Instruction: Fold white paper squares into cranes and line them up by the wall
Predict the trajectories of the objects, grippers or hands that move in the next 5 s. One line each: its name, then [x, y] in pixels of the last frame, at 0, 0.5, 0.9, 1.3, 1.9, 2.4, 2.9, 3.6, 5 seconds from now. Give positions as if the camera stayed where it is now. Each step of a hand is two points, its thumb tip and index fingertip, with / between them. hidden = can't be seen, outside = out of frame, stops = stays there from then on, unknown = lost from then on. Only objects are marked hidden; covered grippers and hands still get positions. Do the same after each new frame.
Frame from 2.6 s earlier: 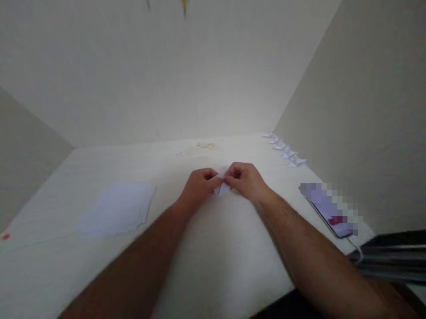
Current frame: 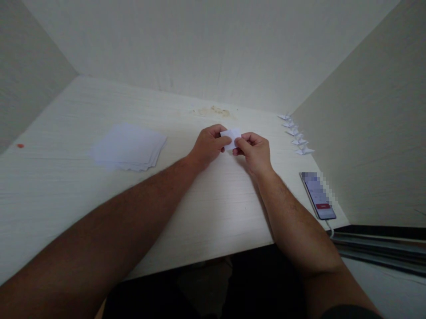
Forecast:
small folded white paper: [232, 138] [233, 143] [230, 139] [227, 137] [226, 136] [224, 138] [223, 134] [225, 138] [230, 136]
left hand: [231, 141]/[228, 140] [233, 147]/[230, 146] [229, 141]/[225, 141] [225, 138]/[223, 137] [232, 141]/[226, 140] [229, 135]/[223, 135] [226, 130]/[220, 133] [231, 138]/[226, 136] [231, 134]/[225, 138]

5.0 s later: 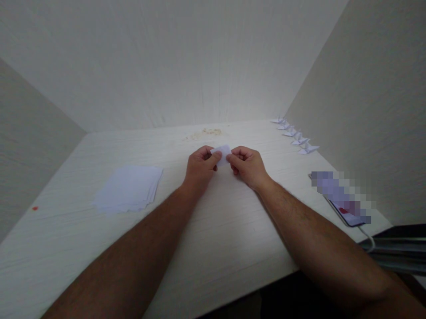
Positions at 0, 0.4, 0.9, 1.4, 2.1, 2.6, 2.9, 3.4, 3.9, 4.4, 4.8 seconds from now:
left hand: [222, 153]/[219, 158] [225, 151]/[223, 156] [223, 155]/[218, 149] [225, 157]/[221, 160] [223, 155]/[223, 158] [223, 156]/[224, 155] [223, 154]/[223, 154] [227, 156]/[226, 154] [226, 159]/[226, 156] [227, 156]/[224, 154] [227, 156]/[224, 152]
right hand: [226, 155]/[230, 159] [228, 151]/[229, 153] [225, 157]/[230, 147] [226, 157]/[230, 159] [229, 155]/[227, 153] [230, 158]/[229, 157] [230, 159]/[228, 158] [232, 155]/[229, 154] [230, 158]/[228, 159] [228, 157]/[228, 158] [225, 156]/[230, 153]

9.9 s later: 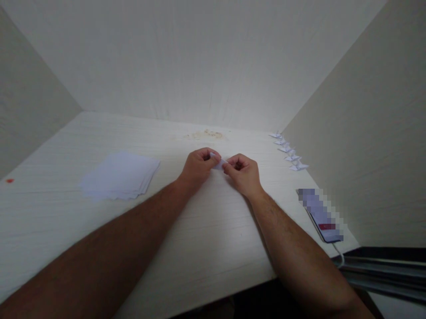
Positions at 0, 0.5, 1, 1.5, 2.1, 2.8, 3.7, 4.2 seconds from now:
small folded white paper: [218, 163] [218, 165] [220, 169] [224, 172] [220, 161] [225, 164] stops
left hand: [223, 157]/[219, 160] [225, 164]/[222, 164] [226, 163]/[221, 164] [227, 166]/[221, 166] [221, 159]/[217, 154] [225, 166]/[225, 160] [227, 166]/[223, 166] [226, 168]/[223, 168]

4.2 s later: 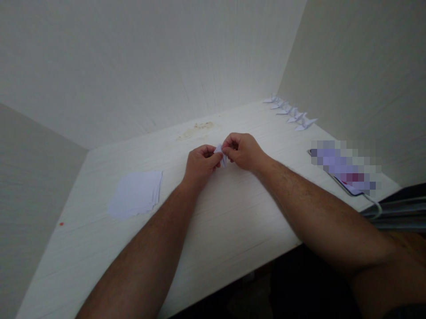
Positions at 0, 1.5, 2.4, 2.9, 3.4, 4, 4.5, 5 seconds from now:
small folded white paper: [222, 155] [217, 151] [214, 150] stops
left hand: [223, 155]/[220, 156] [219, 151]/[216, 154] [215, 151]/[214, 154] [216, 151]/[214, 153] [214, 149]/[213, 150] [221, 152]/[216, 152] [216, 148]/[214, 150] [218, 149]/[213, 153]
right hand: [223, 149]/[224, 151] [218, 151]/[223, 155] [218, 157]/[221, 159] [218, 159]/[220, 160] [219, 160]/[220, 157] [217, 155]/[221, 159] [218, 157]/[222, 161] [219, 153]/[222, 155]

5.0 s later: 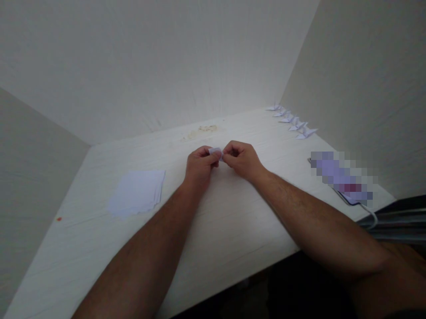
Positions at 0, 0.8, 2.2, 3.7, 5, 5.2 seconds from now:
left hand: [222, 152]/[216, 156] [217, 152]/[216, 147] [218, 149]/[216, 151] [224, 156]/[218, 146] [218, 150]/[217, 153] [219, 151]/[218, 153]
right hand: [222, 156]/[225, 158] [225, 155]/[227, 158] [228, 154]/[222, 153] [224, 155]/[222, 146] [224, 154]/[222, 155] [224, 155]/[220, 154]

